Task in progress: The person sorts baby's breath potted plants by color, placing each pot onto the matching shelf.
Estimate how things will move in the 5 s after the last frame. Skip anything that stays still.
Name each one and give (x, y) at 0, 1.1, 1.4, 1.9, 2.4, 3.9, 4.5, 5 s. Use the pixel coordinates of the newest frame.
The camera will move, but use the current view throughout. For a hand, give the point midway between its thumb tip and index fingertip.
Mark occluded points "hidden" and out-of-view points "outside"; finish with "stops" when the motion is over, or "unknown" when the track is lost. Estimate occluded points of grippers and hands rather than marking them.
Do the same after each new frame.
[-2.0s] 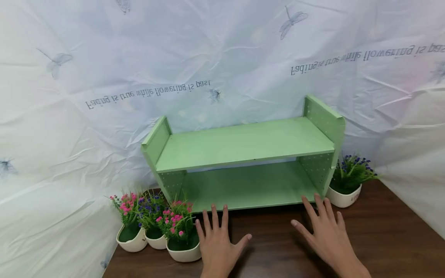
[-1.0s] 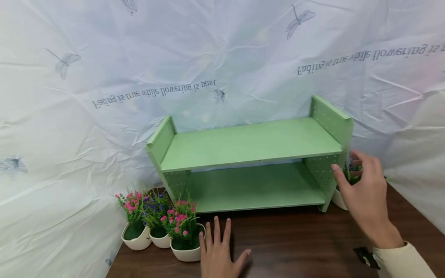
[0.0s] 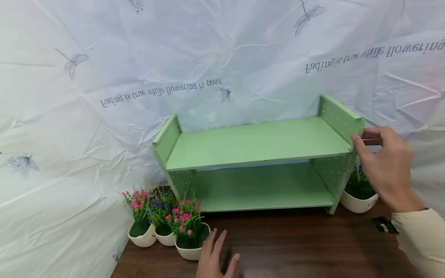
pink baby's breath in white pot: (190, 232) (190, 232) (191, 232) (195, 233) (202, 230) (209, 230) stops
left hand: (233, 244) (190, 242) (190, 239) (195, 239) (198, 238) (202, 237) (209, 232) (211, 234)

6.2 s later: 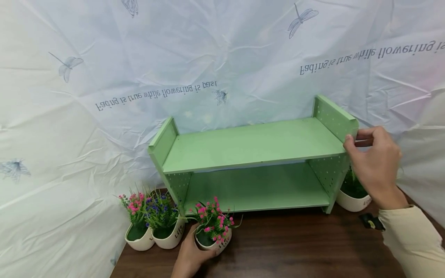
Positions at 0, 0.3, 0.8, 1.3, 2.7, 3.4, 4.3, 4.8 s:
pink baby's breath in white pot: (213, 229) (215, 230) (216, 230) (216, 229) (227, 228) (240, 215) (262, 191) (273, 187)
left hand: (210, 237) (212, 239) (211, 236) (213, 235) (223, 230) (239, 219) (261, 195) (272, 189)

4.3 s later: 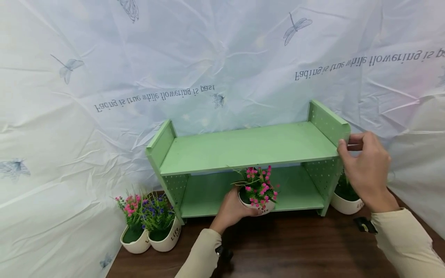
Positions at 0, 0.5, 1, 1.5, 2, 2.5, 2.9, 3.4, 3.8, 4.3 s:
pink baby's breath in white pot: (258, 193) (269, 189) (272, 187) (275, 185) (279, 183) (281, 182) (282, 182) stops
left hand: (257, 197) (268, 192) (272, 189) (273, 186) (276, 184) (278, 183) stops

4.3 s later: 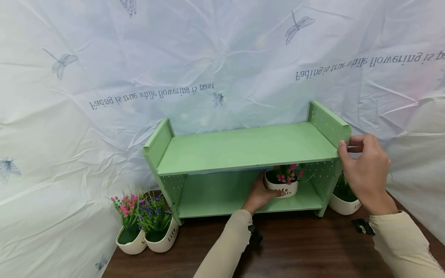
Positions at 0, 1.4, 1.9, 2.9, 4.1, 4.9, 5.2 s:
purple baby's breath in white pot: (158, 224) (158, 224) (158, 224) (158, 224) (157, 224) (166, 233) (172, 234)
left hand: (279, 181) (217, 202) (158, 231) (142, 243) (158, 234) (166, 245) (170, 240)

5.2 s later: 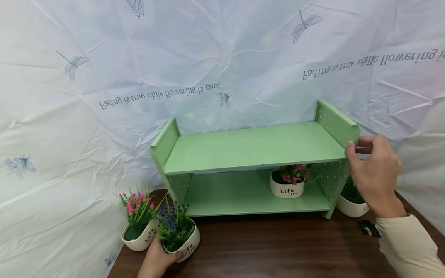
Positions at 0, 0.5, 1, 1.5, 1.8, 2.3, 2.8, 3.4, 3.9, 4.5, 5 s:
purple baby's breath in white pot: (178, 232) (183, 235) (184, 236) (185, 235) (186, 235) (188, 232) (197, 218) (216, 195) (227, 163) (245, 135) (262, 125)
left hand: (176, 238) (181, 244) (180, 242) (187, 247) (186, 248) (191, 239) (201, 227) (219, 203) (230, 175) (241, 145) (257, 136)

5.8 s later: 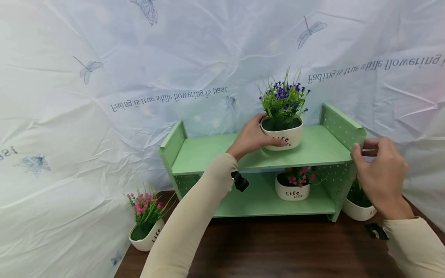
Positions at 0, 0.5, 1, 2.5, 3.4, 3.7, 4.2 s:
purple baby's breath in white pot: (283, 117) (292, 117) (293, 119) (299, 119) stops
left hand: (279, 127) (289, 127) (288, 128) (291, 131) (291, 131) (286, 127) (257, 150)

